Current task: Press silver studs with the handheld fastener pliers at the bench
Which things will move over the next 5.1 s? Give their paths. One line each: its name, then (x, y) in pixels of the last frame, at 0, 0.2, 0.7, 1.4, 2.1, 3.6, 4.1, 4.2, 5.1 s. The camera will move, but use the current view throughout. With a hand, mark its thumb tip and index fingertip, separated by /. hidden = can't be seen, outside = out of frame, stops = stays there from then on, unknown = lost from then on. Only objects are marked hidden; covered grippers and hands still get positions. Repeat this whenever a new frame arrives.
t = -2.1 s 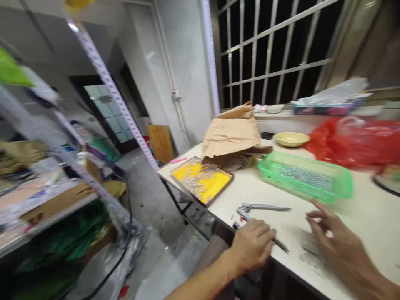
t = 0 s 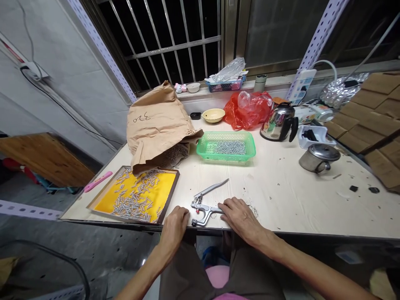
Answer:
left hand: (186, 213)/(189, 217) (194, 209)/(192, 216) (201, 210)/(196, 216) (199, 214)/(195, 218) (199, 214)/(195, 219) (195, 213)/(193, 217) (200, 214)/(194, 217) (199, 214)/(194, 218) (208, 212)/(211, 195)
right hand: (225, 215)/(219, 208) (224, 214)/(220, 209) (223, 213)/(220, 208) (221, 219)/(217, 189) (219, 216)/(215, 185) (226, 193)/(225, 192) (219, 219)/(220, 191) (219, 218)/(220, 191) (220, 212)/(214, 194)

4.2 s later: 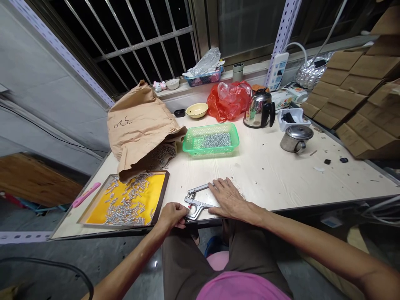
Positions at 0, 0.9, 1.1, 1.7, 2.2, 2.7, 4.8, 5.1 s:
silver fastener pliers: (199, 204) (202, 201) (206, 196) (208, 192) (199, 196) (204, 195) hidden hidden
left hand: (191, 210)/(187, 214) (199, 207)/(200, 190) (204, 204)/(206, 189) (210, 194)/(205, 192) (191, 204)/(186, 211) (183, 193)/(185, 195) unknown
right hand: (210, 210)/(209, 185) (211, 205)/(203, 189) (212, 206)/(203, 184) (211, 193)/(214, 190) (216, 195)/(214, 193) (220, 190)/(219, 192) unknown

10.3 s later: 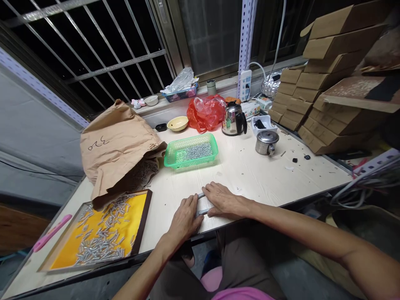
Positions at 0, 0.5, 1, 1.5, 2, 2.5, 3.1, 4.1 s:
silver fastener pliers: (200, 209) (202, 201) (189, 210) (187, 220) (184, 220) (183, 217) (191, 217) (192, 214)
left hand: (199, 214)/(199, 195) (201, 205)/(200, 204) (203, 214)/(207, 204) (214, 224)/(216, 213) (205, 226)/(211, 216) (123, 229)/(134, 225) unknown
right hand: (209, 216)/(205, 196) (208, 204)/(208, 199) (204, 197)/(207, 195) (187, 214)/(186, 216) (158, 194)/(158, 195) (189, 170)/(181, 166) (213, 213)/(211, 217) (213, 211)/(212, 213)

